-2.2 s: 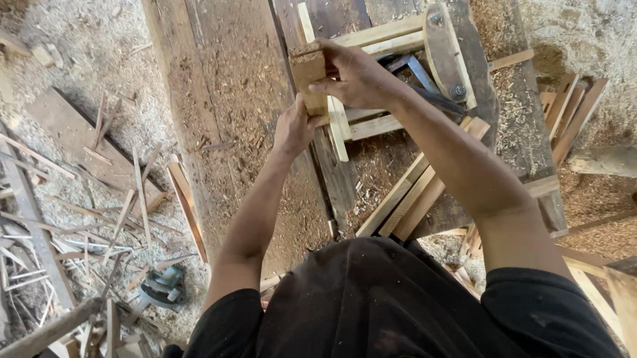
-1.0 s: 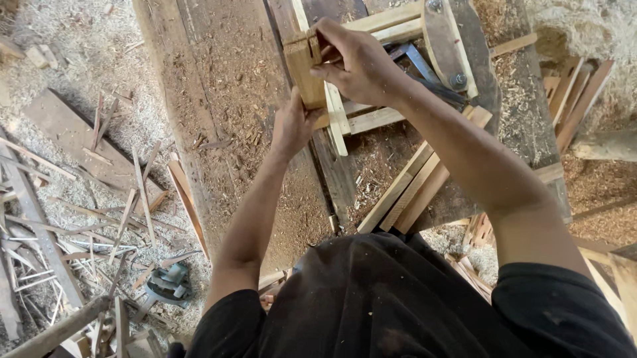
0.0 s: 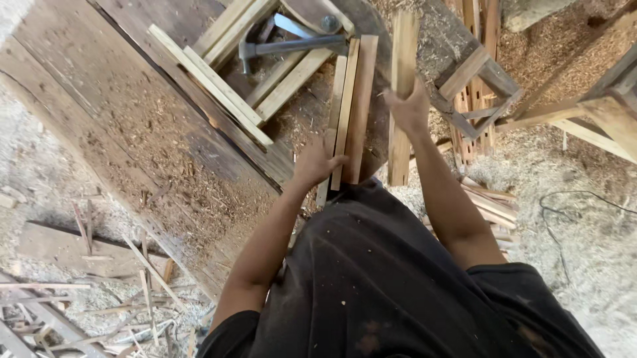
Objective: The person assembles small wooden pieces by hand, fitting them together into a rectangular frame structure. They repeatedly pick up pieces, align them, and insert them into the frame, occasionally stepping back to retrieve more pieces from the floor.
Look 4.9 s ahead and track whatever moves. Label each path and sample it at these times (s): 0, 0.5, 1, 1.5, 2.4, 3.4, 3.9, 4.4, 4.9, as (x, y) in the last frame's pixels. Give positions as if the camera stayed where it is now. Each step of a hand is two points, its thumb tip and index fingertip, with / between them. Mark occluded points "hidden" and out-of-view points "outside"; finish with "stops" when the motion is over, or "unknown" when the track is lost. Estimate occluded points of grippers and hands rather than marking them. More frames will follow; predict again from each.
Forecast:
short wooden slat: (402, 97) (377, 112) (350, 116) stops
short wooden slat: (332, 124) (332, 132) (306, 125) (178, 104) (171, 76) (180, 98) (162, 79) (133, 108) (175, 98)
left hand: (345, 155)/(323, 140) (334, 170)/(327, 158) (301, 184)/(297, 163) (247, 152)/(217, 126) (232, 117)/(216, 107) (233, 127)/(203, 113) (217, 105)/(191, 88) (138, 111)/(155, 95) (239, 134)/(214, 119)
right hand: (385, 88)/(412, 69) (375, 95)/(391, 90) (306, 87)/(319, 78) (159, 110)/(163, 79) (158, 102)/(151, 46) (170, 106)/(158, 88) (155, 91)/(154, 78) (201, 147)/(170, 112) (167, 133)/(146, 104)

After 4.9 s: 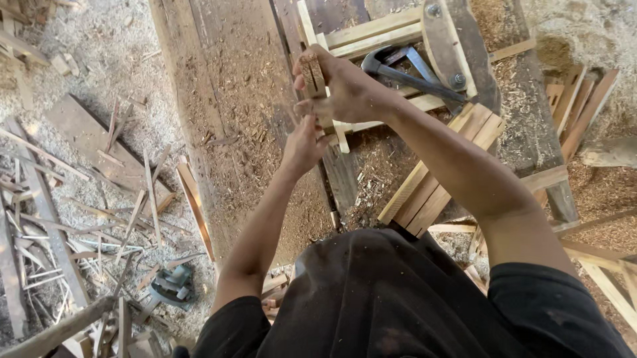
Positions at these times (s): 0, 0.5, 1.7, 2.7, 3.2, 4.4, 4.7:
short wooden slat: (316, 85) (313, 70) (306, 79) (455, 182) stops
short wooden slat: (418, 174) (418, 174) (418, 174) (431, 157) (432, 162) (301, 93) (315, 73)
left hand: (330, 135)/(317, 110) (322, 114)/(310, 88) (322, 111)/(309, 92) (407, 207)/(394, 186) (380, 209)/(391, 187) (323, 141)/(311, 124) (328, 123)/(315, 97)
right hand: (297, 112)/(298, 79) (294, 86)/(300, 58) (307, 83)/(318, 67) (458, 166)/(474, 171) (487, 129)/(454, 113) (297, 110)/(297, 82) (308, 95)/(313, 56)

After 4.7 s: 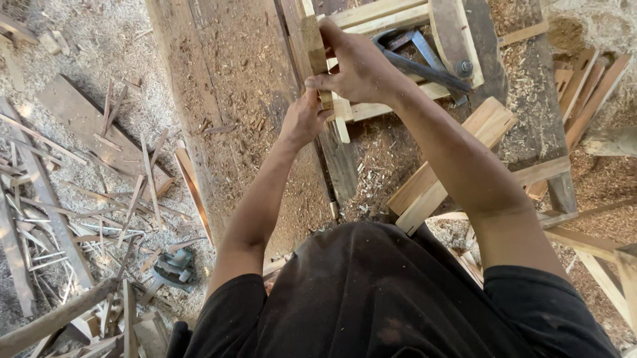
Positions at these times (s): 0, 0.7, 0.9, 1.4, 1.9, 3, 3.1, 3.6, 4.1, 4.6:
short wooden slat: (317, 60) (301, 36) (300, 58) (311, 65) (292, 49) (316, 64) (315, 59) (298, 41) (306, 79) (297, 50)
left hand: (329, 111)/(316, 84) (317, 54)/(305, 46) (316, 105)/(309, 95) (325, 101)/(318, 86) (301, 35)/(286, 16) (330, 108)/(318, 85) (328, 104)/(315, 81) (317, 51)/(306, 39) (324, 110)/(315, 105) (310, 74)/(309, 59)
right hand: (309, 85)/(315, 43) (287, 63)/(297, 11) (306, 70)/(306, 39) (316, 71)/(310, 45) (305, 78)/(304, 70) (312, 82)/(314, 49) (311, 77)/(311, 43) (298, 65)/(296, 28) (311, 78)/(314, 65) (299, 51)/(303, 35)

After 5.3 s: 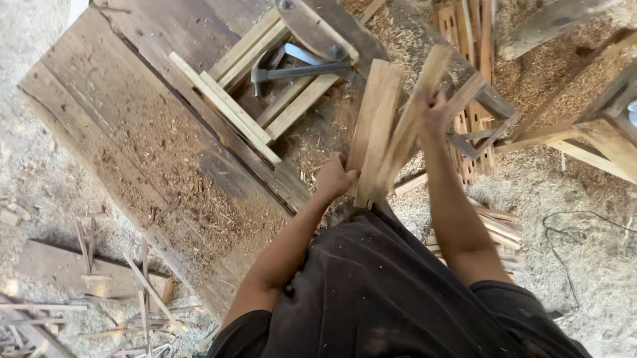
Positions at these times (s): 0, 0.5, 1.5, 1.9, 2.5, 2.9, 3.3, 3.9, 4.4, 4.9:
short wooden slat: (411, 119) (364, 130) (346, 146) (339, 152) stops
short reddish wooden slat: (363, 119) (321, 125) (344, 114) (325, 117) (199, 130) (198, 121) (192, 106) (158, 99) (200, 116) (173, 113)
left hand: (358, 171)/(342, 157) (299, 181)/(297, 176) (286, 199)/(274, 189) (285, 182)/(281, 171) (255, 173)/(245, 159) (252, 150)/(231, 142) (243, 139)/(222, 129) (214, 134)/(201, 128) (242, 139)/(222, 130) (168, 105)/(177, 103)
right hand: (417, 81)/(420, 88) (354, 122)/(376, 105) (377, 47)/(345, 52) (345, 53)/(322, 42) (171, 124)/(168, 97) (198, 141)/(182, 114) (192, 124)/(175, 92) (164, 117)/(147, 77) (203, 119)/(198, 103) (188, 114)/(183, 104)

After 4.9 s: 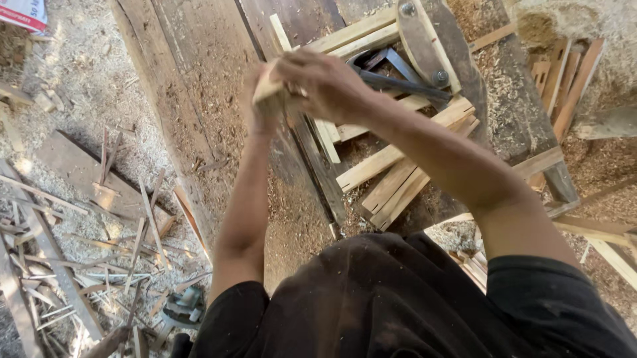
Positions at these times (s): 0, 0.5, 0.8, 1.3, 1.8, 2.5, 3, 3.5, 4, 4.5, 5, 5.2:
short reddish wooden slat: (271, 87) (264, 124) (281, 124) (298, 99) (283, 69) (290, 111) (282, 94) (425, 95) (415, 157) hidden hidden hidden
bundle of slotted wooden slats: hidden hidden hidden hidden hidden hidden hidden hidden (367, 143) (336, 130) (388, 223) (364, 264)
left hand: (261, 72)/(268, 71) (282, 145)/(292, 127) (315, 158)/(300, 130) (322, 138)/(302, 118) (304, 103)/(289, 88) (309, 138)/(290, 120) (304, 118)/(289, 102) (371, 136)/(367, 116) (409, 190)/(384, 158) (418, 198)/(395, 178) (429, 297)/(411, 280) (415, 312)/(398, 307)
right hand: (286, 95)/(288, 86) (279, 132)/(249, 72) (264, 133)/(262, 94) (288, 121)/(286, 84) (271, 90)/(267, 56) (285, 120)/(274, 99) (283, 102)/(267, 79) (479, 87)/(477, 69) (413, 195)/(402, 194) (404, 202)/(389, 213) (420, 309)/(412, 299) (403, 312)/(390, 305)

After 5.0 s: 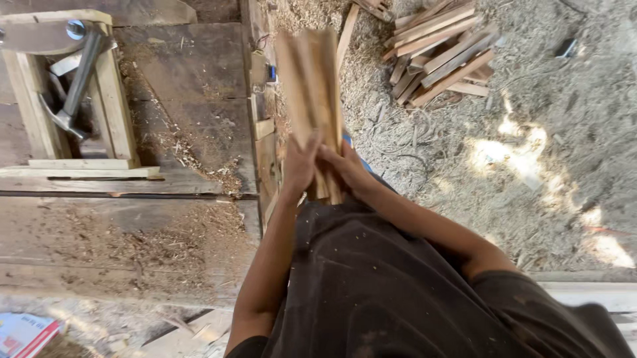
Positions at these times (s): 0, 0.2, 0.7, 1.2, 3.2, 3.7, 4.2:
bundle of slotted wooden slats: (313, 111) (350, 151) (303, 43) stops
bundle of rough wooden slats: (445, 52) (445, 52) (445, 52) (445, 52) hidden (435, 65) (414, 102)
left hand: (313, 134)/(307, 139) (351, 146)/(349, 156) (329, 83)/(309, 93) (435, 129)/(413, 126) unknown
right hand: (322, 148)/(325, 147) (349, 156)/(340, 164) (357, 117)/(367, 116) (513, 115)/(499, 121) unknown

